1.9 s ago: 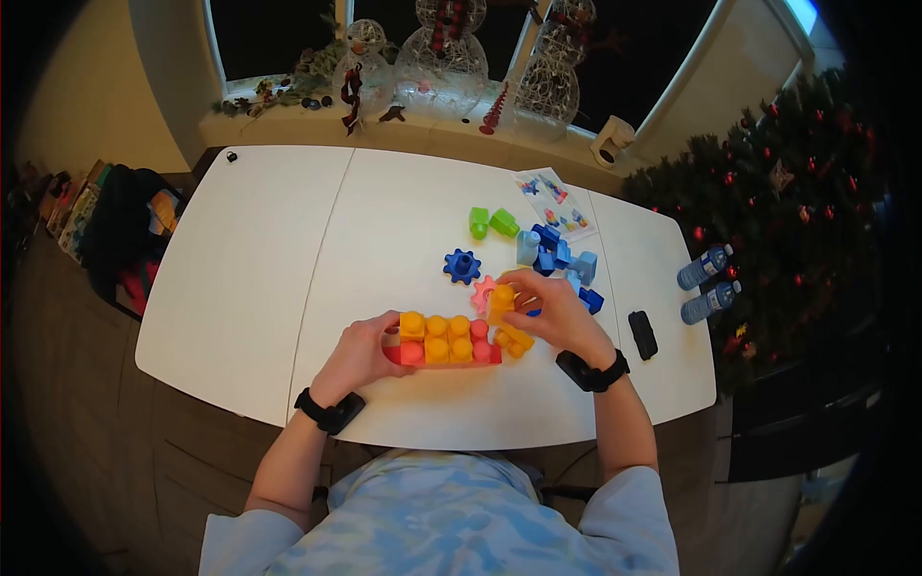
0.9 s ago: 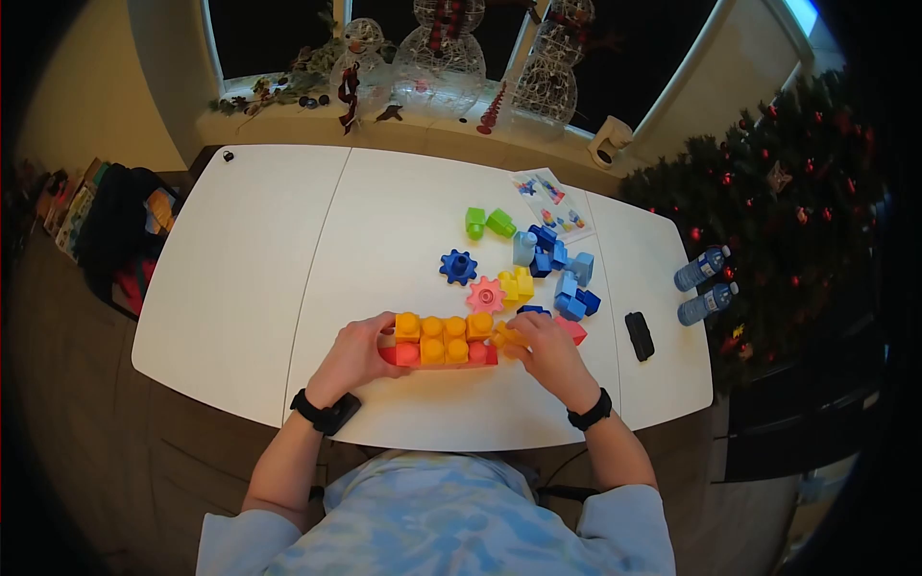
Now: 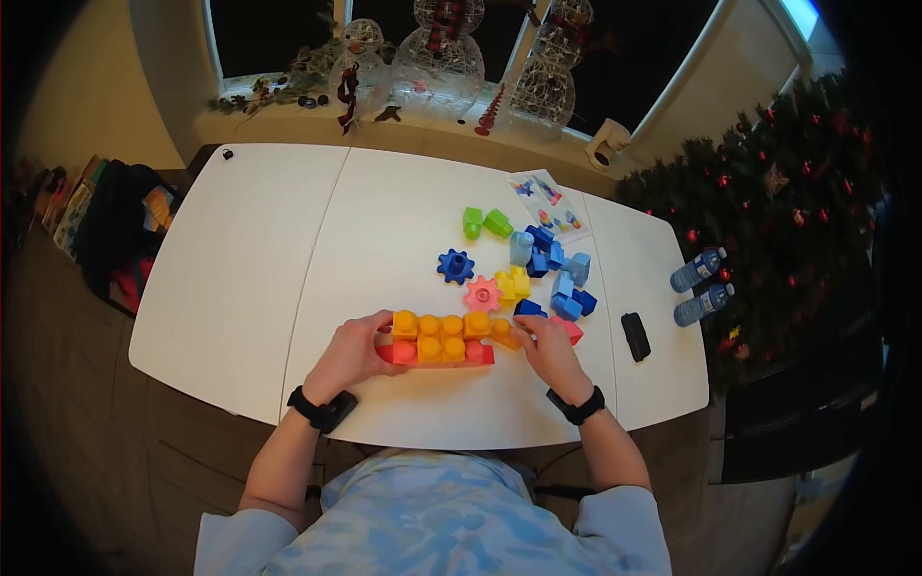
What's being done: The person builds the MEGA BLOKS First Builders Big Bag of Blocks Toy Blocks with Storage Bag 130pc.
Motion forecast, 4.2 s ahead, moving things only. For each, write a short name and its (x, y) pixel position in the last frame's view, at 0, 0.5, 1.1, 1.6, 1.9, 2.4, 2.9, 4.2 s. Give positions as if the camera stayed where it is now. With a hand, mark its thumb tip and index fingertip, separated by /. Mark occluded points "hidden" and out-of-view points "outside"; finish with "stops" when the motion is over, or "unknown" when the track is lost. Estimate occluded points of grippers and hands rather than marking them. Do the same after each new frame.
orange two-stud block: (504, 333) (485, 304) (440, 321) (443, 324) (443, 326) (443, 325) (450, 321) (450, 321)
yellow block: (504, 285) (504, 285) (504, 285) (504, 285) (504, 285) (508, 289) (511, 286) (409, 314)
left hand: (407, 365)/(397, 322) (404, 366)/(399, 322) (421, 362)/(415, 301) (426, 361)/(417, 311) (425, 361)/(417, 311) (425, 362)/(415, 310) (424, 343)/(420, 293) (418, 335)/(415, 305)
right hand: (513, 333)/(513, 319) (503, 316)/(501, 288) (455, 329)/(446, 310) (460, 325)/(451, 305) (511, 280)/(512, 254) (510, 306)/(500, 265) (510, 296)/(508, 268) (519, 277)/(521, 253)

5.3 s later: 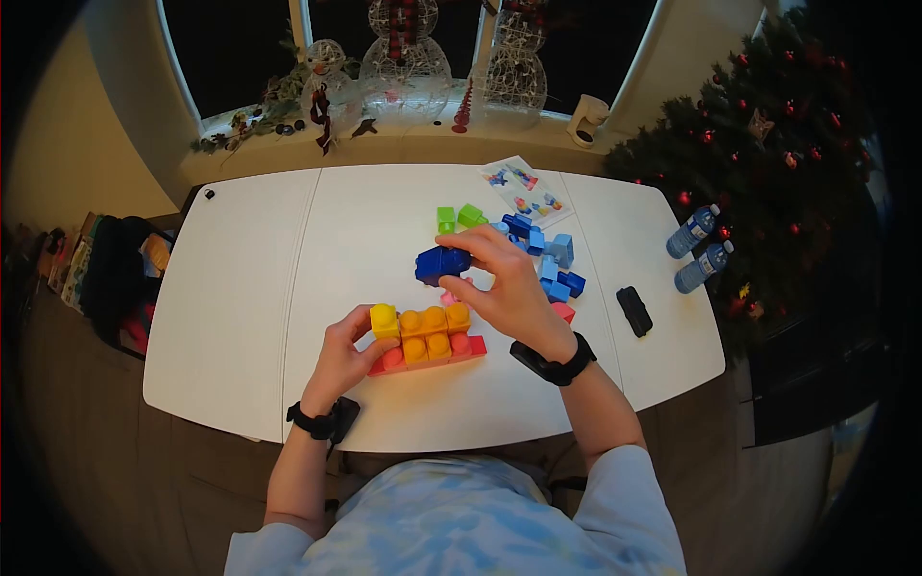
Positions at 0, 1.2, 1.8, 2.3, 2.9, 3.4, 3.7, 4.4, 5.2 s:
yellow block: (385, 321) (384, 317) (368, 312) stops
yellow block: (507, 271) (507, 271) (507, 271) (507, 271) (507, 271) (507, 271) (507, 271) (507, 271) (444, 300)
dark blue block: (447, 262) (408, 312) (395, 310) stops
dark blue block: (517, 251) (517, 251) (517, 251) (517, 251) (474, 271) (420, 295) (419, 304) stops
dark blue gear block: (428, 272) (428, 272) (427, 269) (483, 267) stops
right hand: (445, 278)/(442, 238) (418, 313)/(404, 286) (438, 290)/(418, 271) (520, 227)/(517, 219) (512, 240)/(515, 228) (425, 305)/(411, 276) (421, 315)/(411, 288) (512, 263)/(506, 243) (451, 308)/(437, 275)

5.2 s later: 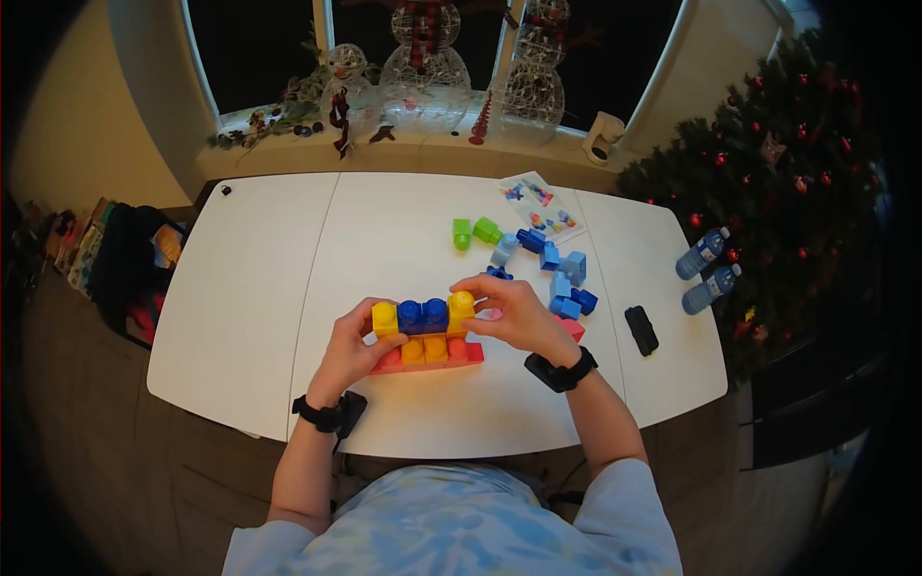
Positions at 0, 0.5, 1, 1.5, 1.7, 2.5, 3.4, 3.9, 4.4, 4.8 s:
yellow block: (461, 311) (461, 314) (458, 316) (451, 317) (450, 318) (445, 337) (457, 319) stops
dark blue block: (532, 240) (532, 240) (532, 240) (532, 240) (532, 240) (532, 240) (532, 240) (532, 240) (531, 241) (522, 215)
green block: (461, 233) (461, 233) (461, 233) (460, 241) (461, 249) (376, 305) (383, 307) stops
left hand: (404, 335)/(397, 306) (406, 335)/(398, 306) (395, 367)/(380, 299) (397, 348)/(390, 299) (392, 333)/(388, 296) stops
right hand: (465, 319)/(453, 286) (458, 325)/(452, 294) (511, 210)/(507, 177) (463, 232)/(456, 232) (465, 238)/(462, 237) (384, 316)/(378, 285) (427, 280)/(422, 226) (564, 253)/(574, 231) (528, 252)/(531, 217) (522, 228)/(525, 196)

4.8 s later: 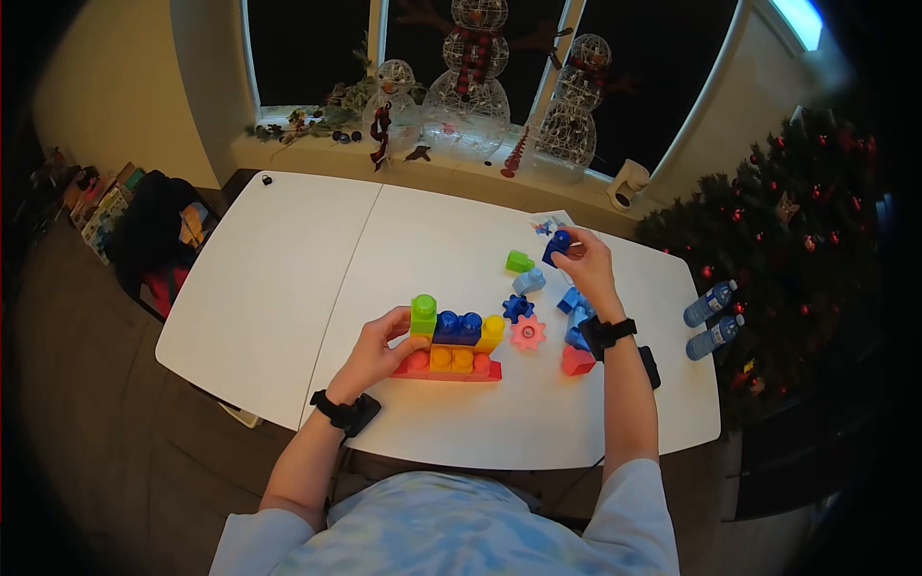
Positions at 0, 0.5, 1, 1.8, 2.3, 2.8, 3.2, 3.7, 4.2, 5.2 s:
dark blue block: (558, 248) (452, 309) stops
dark blue block: (598, 334) (598, 334) (598, 334) (597, 332) (535, 309) (477, 314) stops
green block: (520, 262) (520, 262) (520, 262) (520, 262) (520, 262) (520, 262) (520, 262) (515, 258) (529, 246) (500, 318)
right hand: (553, 260)/(559, 231) (454, 324)/(448, 288) (451, 328)/(447, 292) (598, 339)/(597, 321) (534, 320)/(539, 286) (475, 330)/(475, 295) (480, 325)/(477, 283) (512, 261)/(512, 241) (525, 257)/(524, 228) (495, 334)/(494, 303)

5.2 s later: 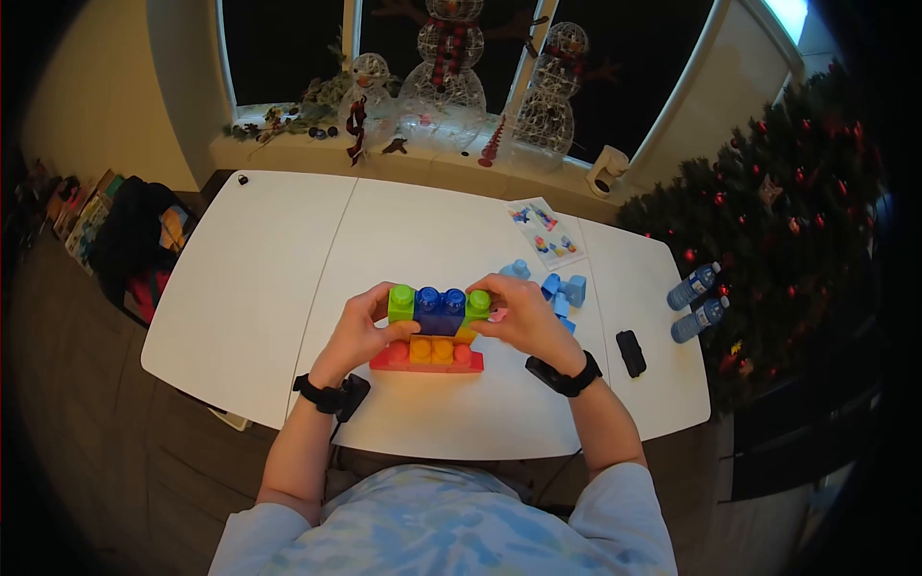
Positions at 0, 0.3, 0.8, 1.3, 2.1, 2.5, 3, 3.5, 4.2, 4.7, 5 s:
red and orange block structure: (432, 338) (430, 339) (376, 324) (404, 295) (409, 290) stops
yellow block: hidden (395, 330) (341, 311) (369, 287) (375, 283) (385, 289) stops
yellow block: (467, 333) (466, 334) (410, 315) (434, 287) (440, 284) stops
dark blue block: (426, 327) (421, 327) (361, 309) (390, 283) (395, 279) (405, 279) stops
dark blue block: (448, 328) (443, 329) (384, 308) (411, 282) (417, 279) (425, 279) stops
dark blue block: (428, 302) (423, 302) (355, 285) (387, 255) (393, 252) (402, 251) (404, 253) (404, 258) (404, 266) stops
dark blue block: (452, 304) (448, 304) (380, 283) (409, 255) (417, 251) (426, 250) stops
green block: (401, 302) (396, 304) (333, 288) (364, 260) (370, 255) (379, 254) stops
green block: (477, 307) (472, 309) (406, 289) (434, 260) (440, 255) (449, 255) stops
dark blue gear block: (497, 297) (497, 297) (502, 294) (530, 330) stops
pale blue rounded block: (575, 289) (575, 289) (575, 289) (580, 293) (507, 299) stops
medium blue block: (562, 325) (562, 325) (562, 325) (562, 325) (562, 325) (559, 321) (442, 222) (405, 241) stops
medium blue block: (550, 287) (550, 287) (550, 287) (550, 287) (550, 287) (550, 287) (550, 287) (550, 287) (550, 287) (546, 289) (544, 248)
left hand: (418, 327)/(413, 297) (414, 373)/(405, 305) (368, 352)/(365, 314) (387, 330)/(385, 288) (394, 327)/(391, 279) (401, 277)/(394, 236) (401, 272)/(396, 247) (402, 273)/(395, 251) (406, 270)/(398, 240) stops
right hand: (474, 323)/(470, 292) (499, 265)/(495, 229) (455, 300)/(428, 281) (554, 276)/(554, 247) (520, 297)/(526, 283) (563, 332)/(567, 314) (449, 237)/(445, 196) (411, 249)/(404, 213) (530, 220)/(532, 190) (538, 278)/(553, 267) (538, 245)/(547, 231)

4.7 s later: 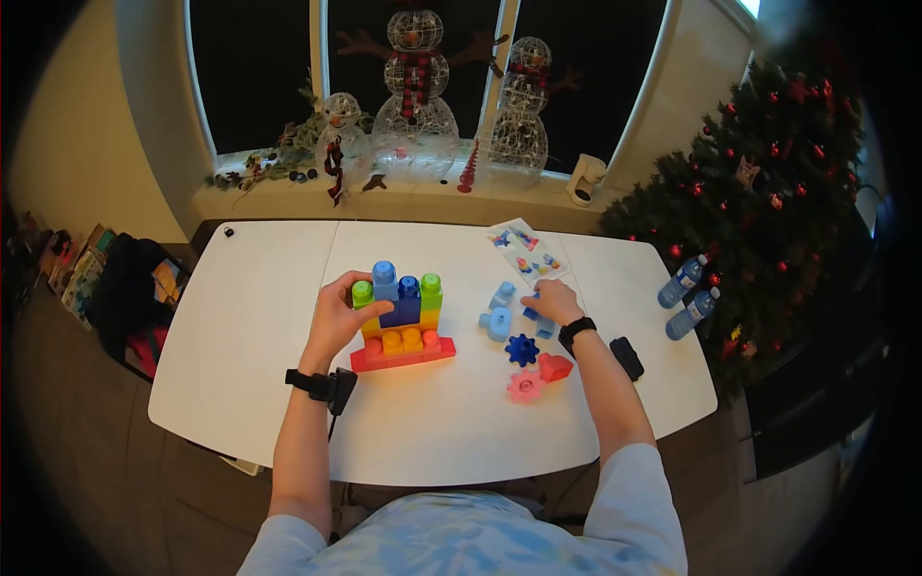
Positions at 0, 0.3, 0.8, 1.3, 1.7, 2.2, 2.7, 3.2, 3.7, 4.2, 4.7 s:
pale blue rounded block: (503, 295) (503, 295) (503, 295) (503, 295) (503, 295) (503, 295) (487, 242) (394, 259) stops
medium blue block: (533, 308) (525, 269) (409, 271) (408, 278) (407, 275) (408, 276) (410, 278) (412, 289) stops
right hand: (524, 299)/(537, 286) (518, 267)/(526, 252) (414, 274)/(404, 244) (413, 280)/(405, 254) (423, 275)/(417, 238) (517, 293)/(507, 274) (484, 251)/(489, 227) (394, 264)/(391, 230) (392, 271)/(389, 238) (439, 252)/(439, 205) (546, 323)/(545, 305)

